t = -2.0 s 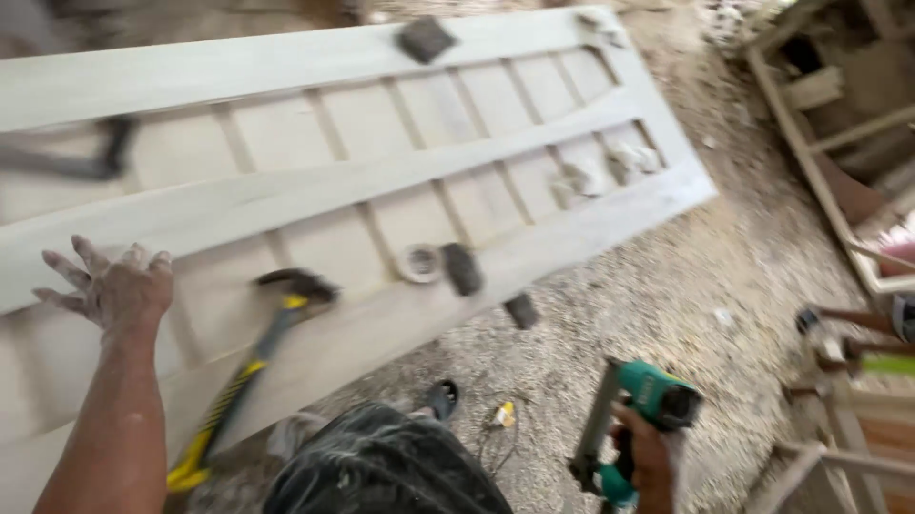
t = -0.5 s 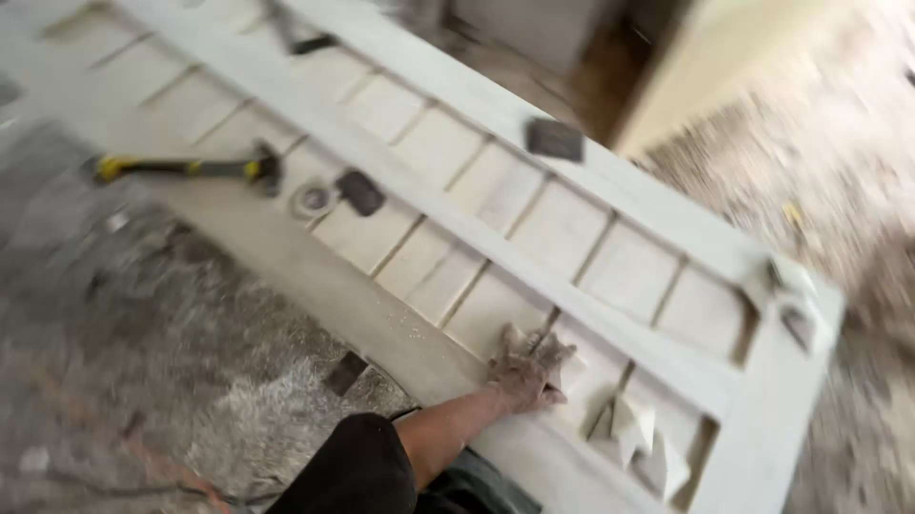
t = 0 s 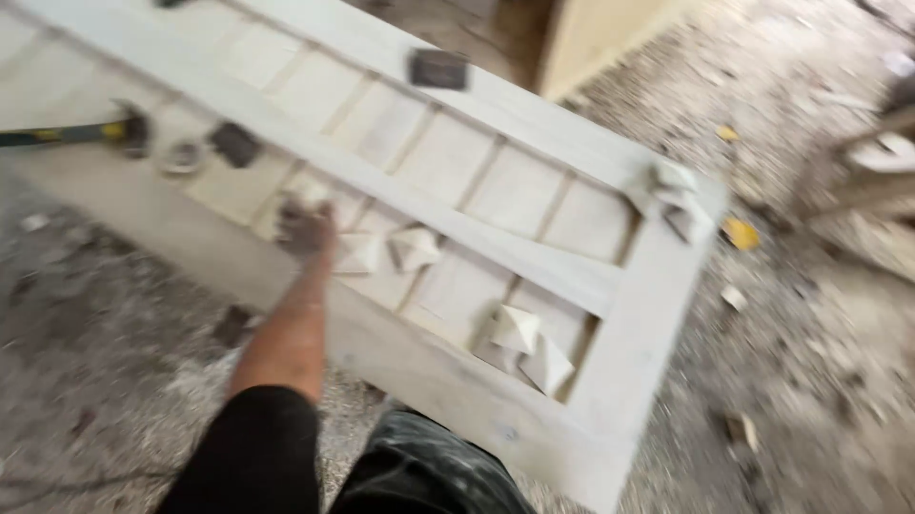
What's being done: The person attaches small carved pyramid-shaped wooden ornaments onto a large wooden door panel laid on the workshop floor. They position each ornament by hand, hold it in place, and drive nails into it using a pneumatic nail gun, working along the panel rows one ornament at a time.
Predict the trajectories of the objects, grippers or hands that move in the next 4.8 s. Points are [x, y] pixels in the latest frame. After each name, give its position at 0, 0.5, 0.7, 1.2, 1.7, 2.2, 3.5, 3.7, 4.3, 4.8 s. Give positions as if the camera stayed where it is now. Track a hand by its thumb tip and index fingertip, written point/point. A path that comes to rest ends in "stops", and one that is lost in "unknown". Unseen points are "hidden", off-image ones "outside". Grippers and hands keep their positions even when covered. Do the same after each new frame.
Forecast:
teal pneumatic nail gun: hidden hidden outside outside outside [697, 485] [704, 469] [695, 452] [681, 437] [675, 419]
wooden pyramid ornament: [548, 366] [548, 366] [548, 366] [548, 366] [561, 322] [559, 321] [580, 322] [579, 322] [578, 319] [567, 317]
wooden pyramid ornament: [306, 197] [325, 224] stops
wooden pyramid ornament: [516, 328] [516, 328] [534, 332] [400, 224] stops
wooden pyramid ornament: [496, 347] [496, 347] [516, 351] [458, 294] [408, 245] stops
left hand: [335, 200]/[286, 189] [500, 329]/[508, 286] [529, 357]/[547, 322] [454, 263]/[470, 233] [540, 350]/[564, 288] [547, 359]/[556, 290] [553, 330]/[588, 303] [553, 330]/[589, 302] [548, 330]/[589, 293] [557, 345]/[557, 293]

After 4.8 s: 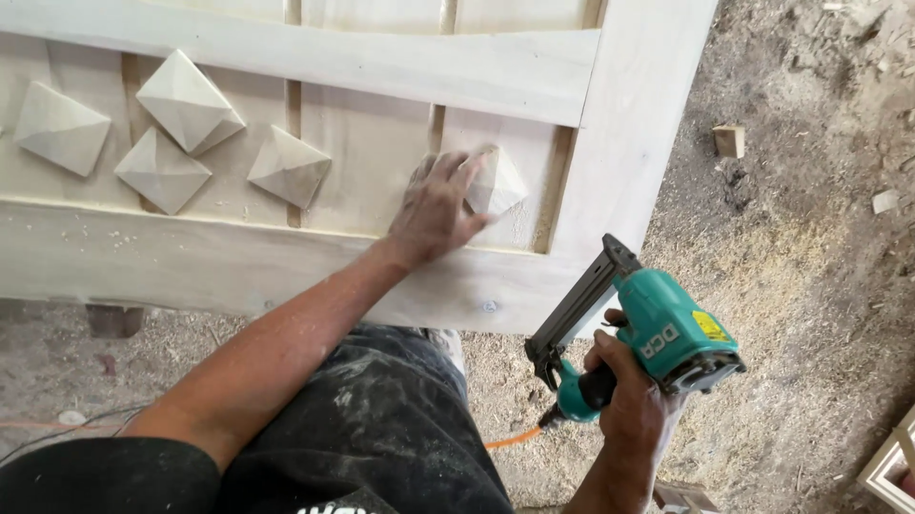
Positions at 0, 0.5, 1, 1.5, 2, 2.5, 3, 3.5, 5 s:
teal pneumatic nail gun: [640, 334] [621, 336] [616, 332] [616, 332] [612, 333] [573, 281] [578, 283] [573, 282] [542, 239]
left hand: [489, 221]/[477, 146] [440, 174]/[513, 148] [446, 185]/[504, 149] [445, 184]/[503, 148] [444, 191]/[478, 117] [471, 243]/[462, 163] [479, 231]/[457, 148] [479, 229]/[461, 152] [471, 209]/[486, 173]
right hand: [600, 339]/[617, 316] [586, 338]/[610, 316] [582, 337]/[603, 315] [581, 333]/[601, 312] [579, 335]/[601, 311] [539, 287]/[553, 272] [548, 288]/[572, 265] [540, 288]/[558, 270] [511, 246]/[517, 238]

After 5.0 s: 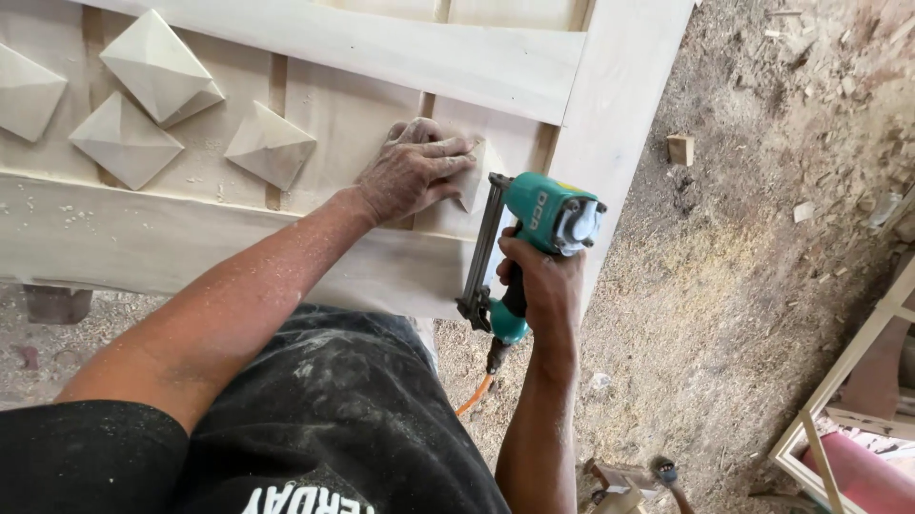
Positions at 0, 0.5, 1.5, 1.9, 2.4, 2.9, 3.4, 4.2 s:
teal pneumatic nail gun: [535, 236] [518, 228] [514, 262] [542, 315] [539, 295] [533, 287] [528, 289] [519, 289]
wooden pyramid ornament: [270, 146] [270, 146] [275, 155] [340, 159] [350, 161] [348, 158] [348, 157] [360, 153]
left hand: [456, 204]/[473, 167] [451, 199]/[468, 167] [298, 192]/[313, 124] [364, 206]/[341, 126] [378, 208]/[336, 128] [382, 209]/[336, 133] [380, 207]/[337, 131] [384, 201]/[342, 127]
right hand: [505, 242]/[510, 234] [487, 237]/[494, 240] [483, 268]/[496, 267] [510, 316]/[526, 303] [507, 300]/[523, 285] [500, 295]/[519, 276] [494, 296]/[510, 277] [488, 299]/[500, 285]

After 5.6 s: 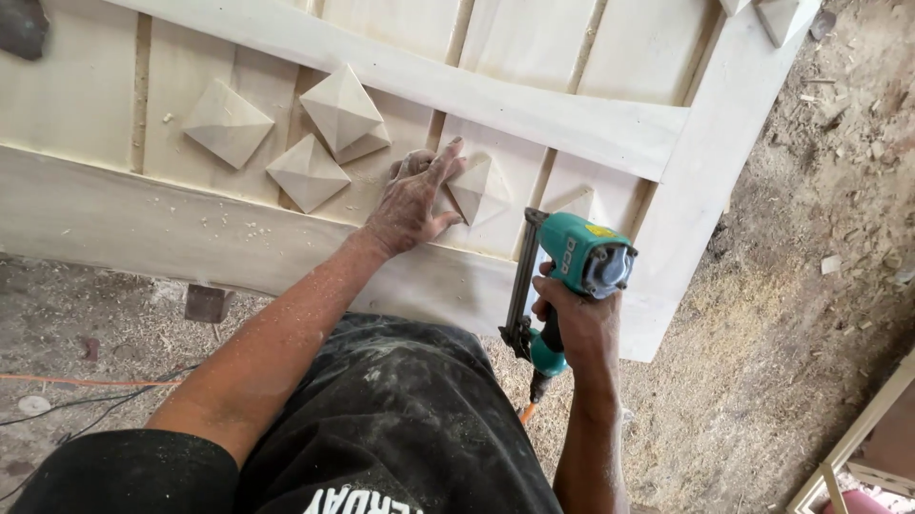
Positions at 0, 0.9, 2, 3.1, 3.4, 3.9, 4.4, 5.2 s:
teal pneumatic nail gun: [569, 271] [538, 221] [508, 250] [529, 350] [526, 346] [525, 345] [527, 325] [521, 321]
wooden pyramid ornament: [478, 188] [456, 168] [405, 187] stops
wooden pyramid ornament: [307, 173] [307, 173] [301, 157] [332, 147] [341, 145] [363, 159] [383, 172] [394, 173]
wooden pyramid ornament: [229, 123] [229, 123] [229, 123] outside outside stops
wooden pyramid ornament: [342, 107] [342, 107] [338, 116] [123, 75] [46, 94] outside [28, 38] [28, 38]
wooden pyramid ornament: [366, 141] [366, 141] [366, 141] [366, 141] [370, 191] [165, 131] [120, 75] [120, 75]
dark sandpaper piece: [20, 26] [20, 26] [20, 26] outside outside stops
left hand: [458, 227]/[458, 140] [460, 211]/[468, 179] [373, 164]/[328, 93] [146, 127]/[121, 46] [362, 219]/[381, 153] [184, 170]/[164, 98] [362, 198]/[385, 132] [395, 224]/[357, 124]
right hand: [540, 280]/[543, 270] [510, 233]/[518, 236] [479, 265]/[490, 258] [501, 345]/[515, 336] [499, 341]/[514, 330] [496, 343]/[510, 332] [495, 328]/[512, 313] [489, 322]/[505, 307]

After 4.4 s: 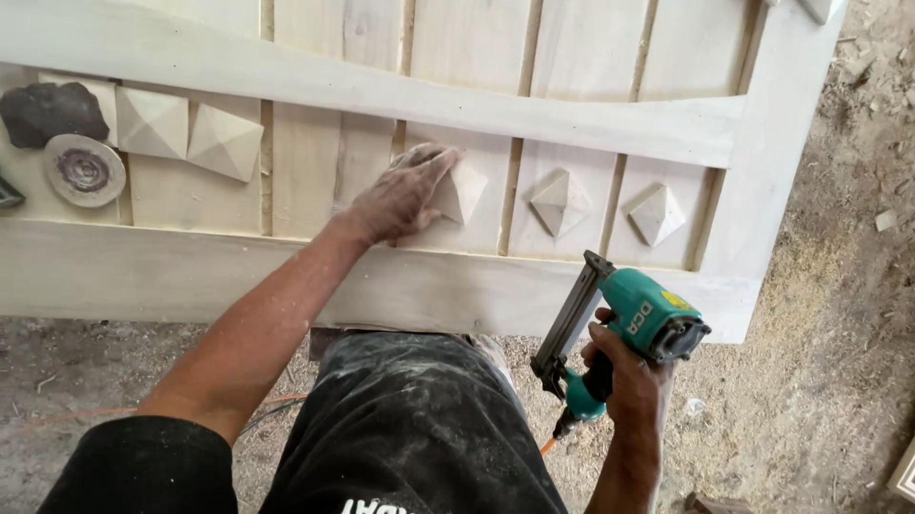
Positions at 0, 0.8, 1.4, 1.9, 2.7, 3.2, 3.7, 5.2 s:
teal pneumatic nail gun: [626, 323] [620, 319] [630, 307] [621, 299] [619, 286] [620, 284] [538, 227] [478, 233]
wooden pyramid ornament: [457, 188] [468, 188] [474, 181] [475, 181] [480, 183] [479, 184] [464, 176] [436, 188]
left hand: [440, 216]/[459, 150] [472, 237]/[433, 147] [473, 226]/[448, 157] [475, 225]/[448, 155] [388, 165]/[367, 122] [452, 216]/[450, 132] [466, 218]/[465, 158] [465, 192]/[480, 168]
right hand: [594, 328]/[607, 312] [588, 323]/[599, 307] [595, 315]/[606, 302] [590, 309]/[601, 291] [587, 298]/[595, 282] [586, 296]/[598, 278] [515, 242]/[519, 234] [471, 256]/[486, 218]

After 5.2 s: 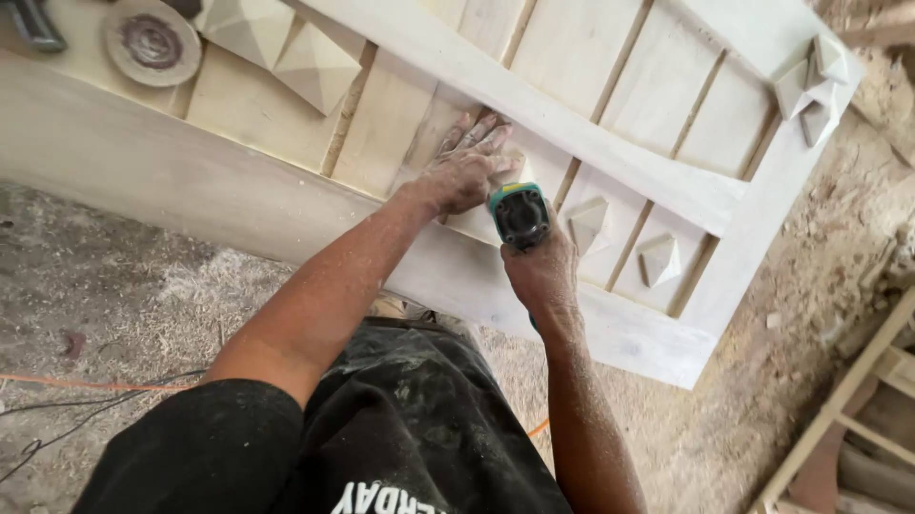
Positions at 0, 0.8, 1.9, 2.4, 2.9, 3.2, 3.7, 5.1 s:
teal pneumatic nail gun: [520, 221] [497, 390] [464, 360] [464, 368] [491, 344] [498, 348] [496, 340] [463, 188]
wooden pyramid ornament: [316, 67] [199, 23] [375, 135] [374, 138] [403, 154] [413, 152] [412, 151] [401, 144]
left hand: [503, 181]/[519, 161] [158, 44]/outside [331, 153]/[380, 105] [324, 157]/[367, 76] [357, 161]/[412, 108] [367, 158]/[420, 113] [370, 159]/[422, 113] [391, 181]/[395, 126]
right hand: [510, 242]/[530, 208] [474, 381]/[483, 374] [439, 347]/[454, 340] [438, 353]/[454, 346] [462, 334]/[482, 324] [469, 339]/[485, 332] [466, 333]/[480, 325] [434, 193]/[440, 197]

